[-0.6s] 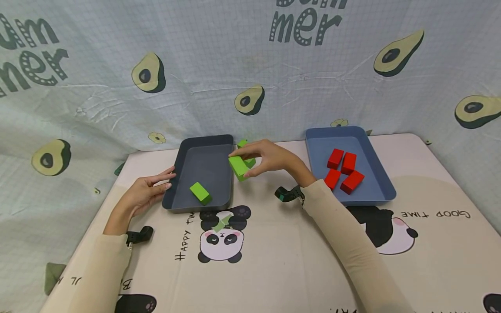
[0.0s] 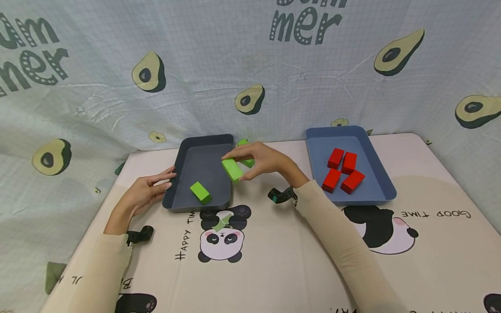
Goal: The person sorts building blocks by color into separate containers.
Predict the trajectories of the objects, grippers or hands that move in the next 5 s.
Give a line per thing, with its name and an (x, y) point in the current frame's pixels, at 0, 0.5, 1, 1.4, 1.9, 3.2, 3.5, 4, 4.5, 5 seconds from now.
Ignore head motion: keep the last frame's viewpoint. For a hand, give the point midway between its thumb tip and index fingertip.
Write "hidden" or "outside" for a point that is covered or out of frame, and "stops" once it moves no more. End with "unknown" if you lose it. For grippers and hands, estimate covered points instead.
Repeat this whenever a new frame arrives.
green rectangular block: (233, 170) (227, 173) (224, 174) (221, 175) (217, 174) (207, 173) (205, 174) (204, 174) (209, 181) (209, 181)
right hand: (229, 170) (223, 172) (219, 174) (216, 174) (211, 172) (202, 172) (199, 173) (199, 174) (199, 176) (216, 157)

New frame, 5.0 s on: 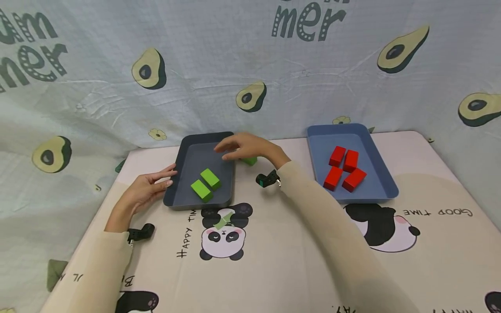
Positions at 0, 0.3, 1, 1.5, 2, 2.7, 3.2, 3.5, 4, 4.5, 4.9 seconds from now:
green rectangular block: (248, 143) (248, 143) (248, 145) (254, 148) (261, 155) (262, 156) (261, 155) (261, 156) (262, 156) (262, 159) (262, 162)
right hand: (217, 155) (241, 142) (245, 147) (249, 151) (255, 156) (257, 156) (256, 156) (257, 158) (257, 158) (256, 160) (257, 163)

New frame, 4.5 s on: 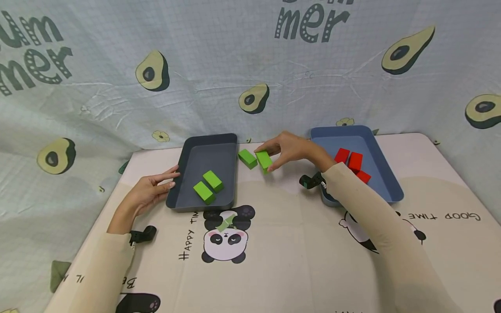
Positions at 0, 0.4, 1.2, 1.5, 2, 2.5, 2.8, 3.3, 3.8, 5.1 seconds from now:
green rectangular block: (265, 161) (265, 164) (264, 168) (263, 168) (262, 169) (261, 170) (260, 170) (256, 170) (254, 169) (249, 172)
right hand: (259, 162) (260, 165) (258, 169) (258, 170) (257, 170) (255, 171) (255, 171) (252, 171) (249, 171) (244, 172)

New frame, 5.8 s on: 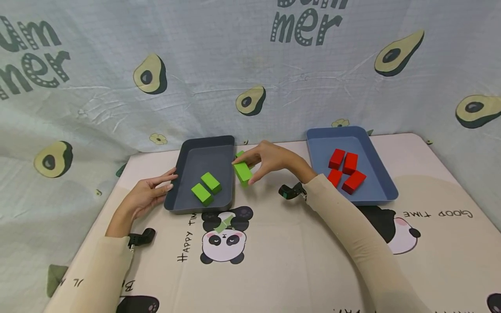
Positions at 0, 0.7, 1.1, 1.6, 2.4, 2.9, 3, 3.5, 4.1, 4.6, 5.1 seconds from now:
green rectangular block: (243, 174) (242, 172) (238, 168) (232, 164) (225, 168) (222, 166) stops
right hand: (238, 174) (237, 173) (232, 169) (228, 166) (220, 168) (218, 166) stops

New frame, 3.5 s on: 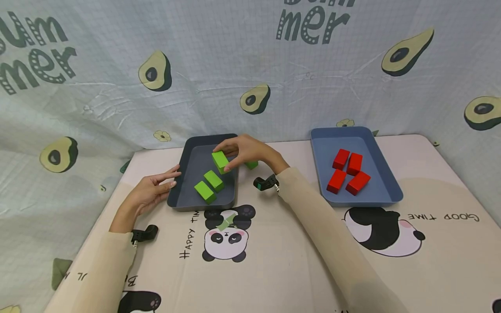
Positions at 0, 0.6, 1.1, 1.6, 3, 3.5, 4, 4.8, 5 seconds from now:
green rectangular block: (221, 162) (220, 162) (220, 164) (222, 163) (222, 176) stops
right hand: (216, 162) (216, 161) (217, 163) (218, 165) (210, 172) (227, 155) (245, 159) stops

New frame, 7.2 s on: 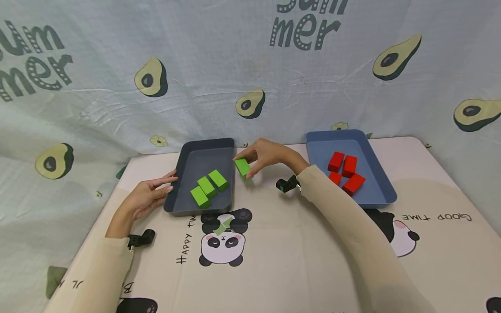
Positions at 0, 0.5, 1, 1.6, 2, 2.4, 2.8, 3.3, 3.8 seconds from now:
green rectangular block: (243, 168) (242, 170) (240, 170) (238, 169) (237, 170) (235, 169) (233, 171) stops
right hand: (238, 169) (236, 172) (235, 172) (233, 171) (231, 171) (230, 171) (228, 172) stops

